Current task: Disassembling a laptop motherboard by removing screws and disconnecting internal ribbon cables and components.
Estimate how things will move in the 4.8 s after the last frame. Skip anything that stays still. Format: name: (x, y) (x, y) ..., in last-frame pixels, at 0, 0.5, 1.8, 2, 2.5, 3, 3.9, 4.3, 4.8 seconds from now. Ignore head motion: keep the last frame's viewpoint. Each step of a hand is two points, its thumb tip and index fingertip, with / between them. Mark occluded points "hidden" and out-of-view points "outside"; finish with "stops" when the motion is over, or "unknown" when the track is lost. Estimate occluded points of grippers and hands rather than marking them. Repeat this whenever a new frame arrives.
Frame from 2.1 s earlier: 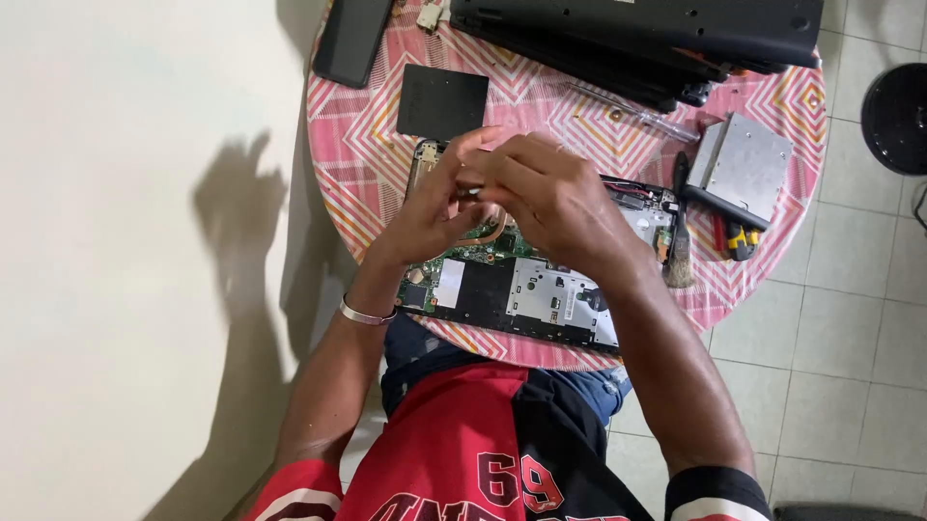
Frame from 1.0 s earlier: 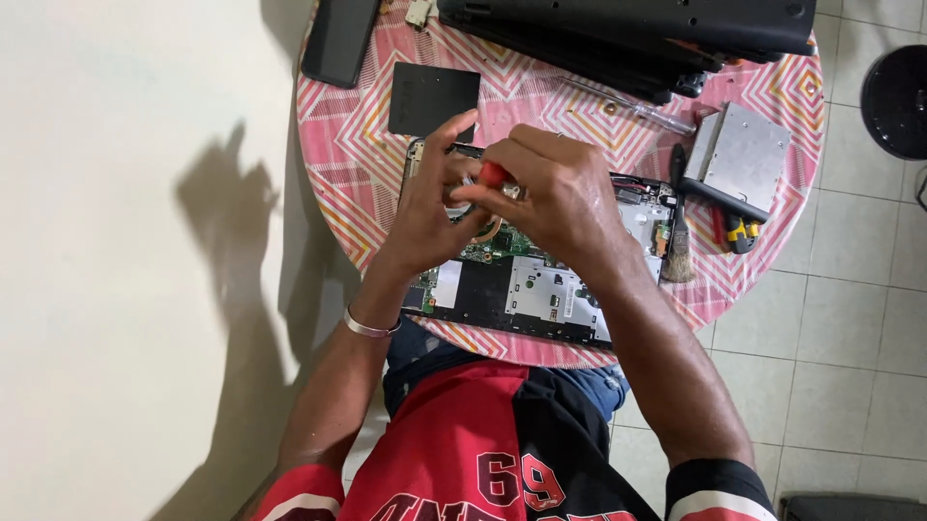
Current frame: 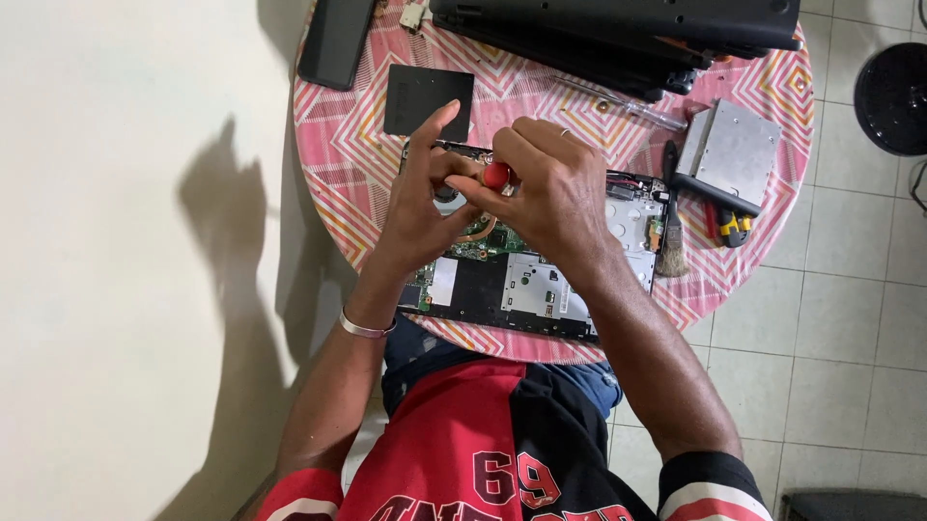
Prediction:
red and amber screwdriver: (494, 177) (472, 176) (657, 208) (663, 206) (599, 190) (502, 183) (487, 179) (486, 178) (480, 174)
left hand: (496, 194)/(454, 112) (480, 194)/(448, 105) (460, 211)/(455, 212) (462, 209)/(458, 201) (461, 203)/(459, 206) (485, 206)/(488, 199) (483, 191)/(486, 193) stops
right hand: (449, 175)/(509, 176) (436, 167)/(477, 178) (699, 168)/(719, 203) (710, 165)/(727, 202) (632, 182)/(644, 167) (508, 180)/(503, 164) (482, 181)/(478, 164) (479, 184)/(474, 161) (477, 179)/(465, 148)

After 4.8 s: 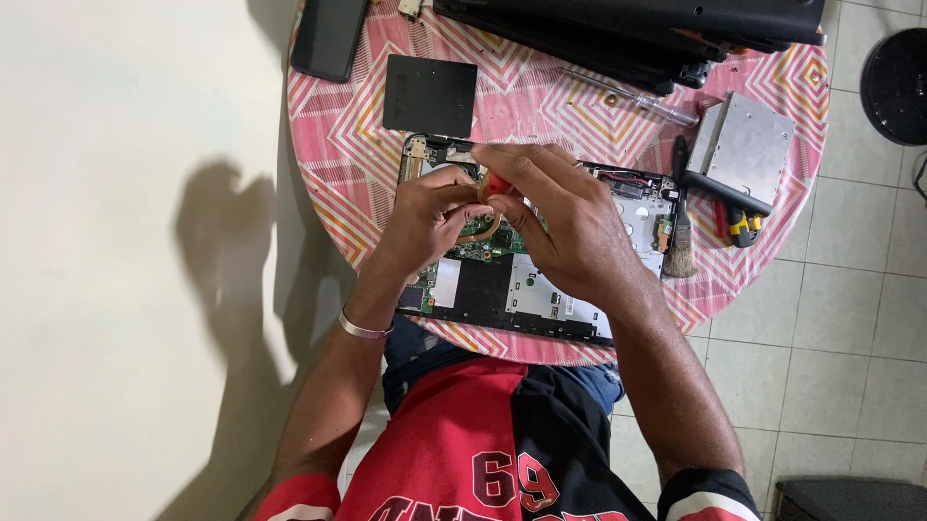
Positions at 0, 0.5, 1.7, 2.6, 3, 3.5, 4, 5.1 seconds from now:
red and amber screwdriver: (491, 185) (511, 187) (450, 209) (735, 327) (684, 328) (665, 333) (687, 323) (674, 293)
opened laptop with exposed motherboard: (529, 242) (529, 242) (529, 242) (517, 242) (518, 249) (510, 281) (539, 266) (538, 262)
left hand: (484, 198)/(494, 199) (490, 196)/(498, 204) (456, 218)/(463, 214) (440, 291)/(391, 237) (445, 299)/(389, 244) (431, 318)/(383, 256) (433, 275)/(395, 226) (378, 137)/(371, 128)
right hand: (488, 191)/(476, 158) (466, 170)/(517, 185) (425, 217)/(459, 212) (704, 292)/(700, 290) (678, 296)/(684, 279) (652, 320)/(661, 305) (671, 304)/(672, 297) (664, 283)/(670, 289)

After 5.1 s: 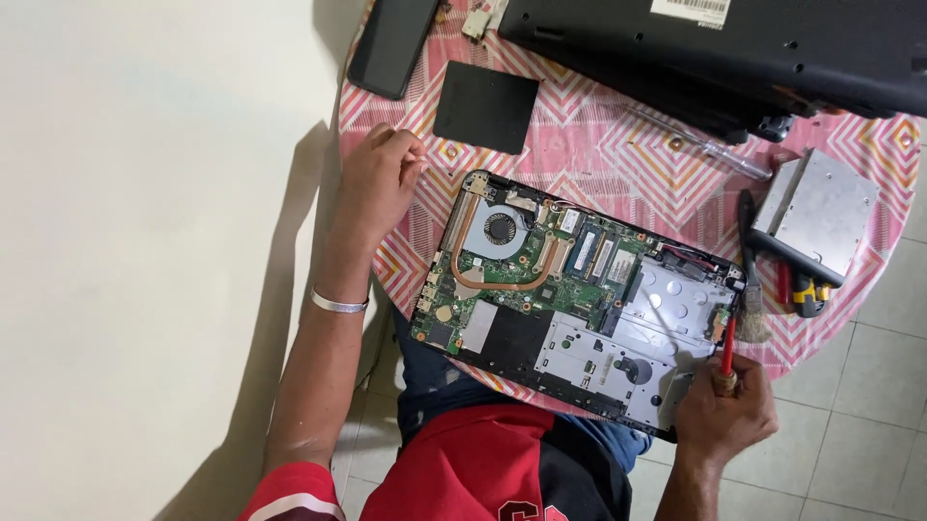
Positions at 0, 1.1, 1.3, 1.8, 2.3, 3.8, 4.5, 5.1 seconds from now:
red and amber screwdriver: (726, 368) (730, 368) (729, 373) (722, 367) (721, 363) (701, 346) (738, 346) (757, 348)
left hand: (425, 166)/(419, 156) (431, 267)/(426, 280) (436, 266)/(429, 278) (427, 249)/(427, 244) (438, 233)/(458, 234) (486, 220)/(501, 224) (422, 184)/(441, 180) (420, 177)/(427, 175)
right hand: (715, 355)/(721, 362) (722, 357)/(719, 367) (722, 356)/(721, 370) (717, 355)/(719, 362) (717, 354)/(725, 358) (682, 339)/(683, 327) (709, 345)/(746, 337) (726, 344)/(747, 336)

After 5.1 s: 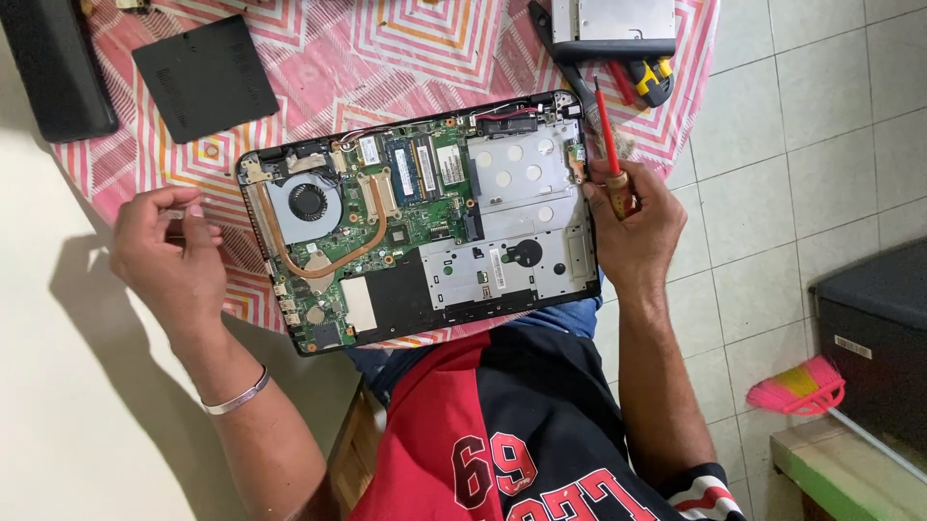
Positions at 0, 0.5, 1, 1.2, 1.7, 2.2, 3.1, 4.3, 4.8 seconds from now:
red and amber screwdriver: (614, 168) (616, 176) (620, 179) (614, 182) (613, 182) (614, 182) (611, 188) (603, 190) (428, 315)
opened laptop with exposed motherboard: (423, 223) (423, 215) (427, 221) (429, 223) (432, 222) (433, 218) (427, 213) (417, 214) (390, 221)
left hand: (187, 201)/(191, 195) (208, 221)/(205, 192) (312, 286)/(254, 247) (354, 284)/(254, 244) (339, 288)/(250, 236) (342, 298)/(249, 267) (343, 354)/(280, 324) (344, 344)/(273, 329) (306, 347)/(279, 337)
right hand: (586, 182)/(600, 162) (592, 177)/(605, 172) (591, 181)/(613, 175) (589, 184)/(608, 179) (592, 184)/(606, 178) (593, 185)/(606, 179) (596, 182)/(604, 182) (585, 180)/(601, 181) (427, 309)/(431, 296)

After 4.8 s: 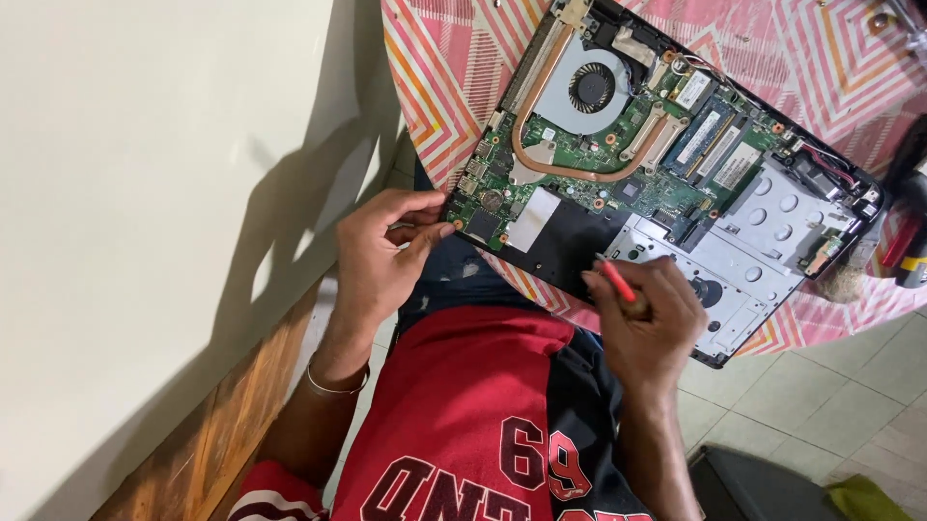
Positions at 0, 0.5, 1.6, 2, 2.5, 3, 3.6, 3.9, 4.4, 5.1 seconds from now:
red and amber screwdriver: (624, 291) (507, 256) (569, 227) stops
opened laptop with exposed motherboard: (663, 177) (645, 172) (598, 158) (589, 156) (585, 165) (609, 172) (608, 171) (574, 181) stops
left hand: (454, 222)/(441, 193) (446, 222)/(442, 195) (501, 245)/(442, 192) (490, 237)/(445, 194) (496, 238)/(448, 200) (495, 239)/(442, 202) (500, 247)/(446, 195) (484, 252)/(439, 200) (448, 241)/(434, 218) (451, 235)/(439, 216)
right hand: (586, 275)/(601, 266) (505, 244)/(503, 231) (488, 216)/(456, 160) (487, 220)/(450, 172) (481, 228)/(455, 161) (484, 130)/(475, 86) outside/(498, 1) (448, 175)/(455, 179) (452, 222)/(463, 215) (464, 221)/(461, 216)

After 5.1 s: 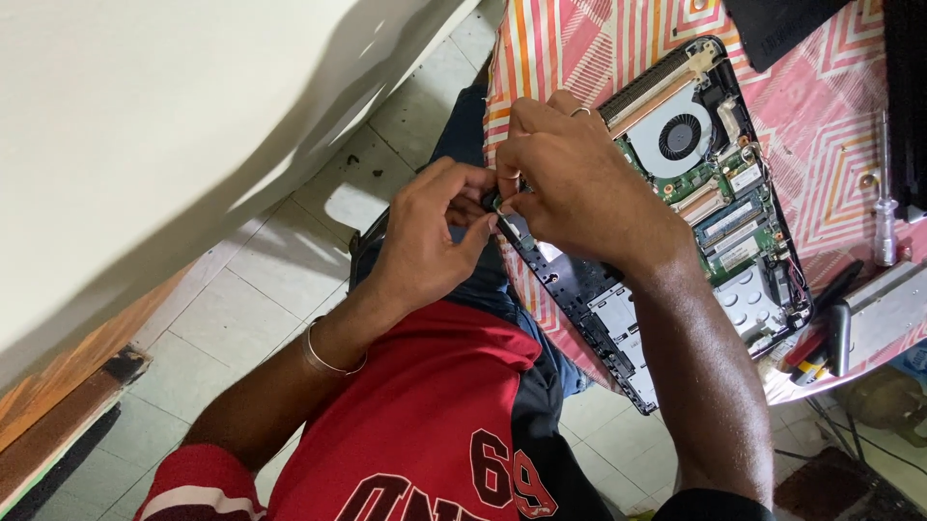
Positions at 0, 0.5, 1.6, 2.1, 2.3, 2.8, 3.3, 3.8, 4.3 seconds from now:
red and amber screwdriver: (643, 256) (643, 256) (643, 256) (643, 256) (643, 256) (643, 256) (638, 261) (659, 299) (602, 293)
opened laptop with exposed motherboard: (655, 221) (653, 220) (669, 216) (671, 216) (668, 214) (674, 218) (667, 224) (671, 228) (684, 235)
left hand: (498, 215)/(496, 191) (499, 211)/(492, 191) (526, 240)/(508, 182) (536, 248)/(517, 180) (532, 241)/(512, 177) (516, 204)/(507, 191) (510, 206)/(498, 189) (483, 201)/(502, 182) (491, 198)/(516, 197)
right hand: (509, 207)/(512, 201) (509, 204)/(505, 188) (557, 233)/(562, 191) (547, 230)/(535, 161) (554, 227)/(536, 151) (550, 231)/(575, 146) (632, 279)/(654, 261) (650, 303)/(668, 309) (597, 292)/(607, 291)

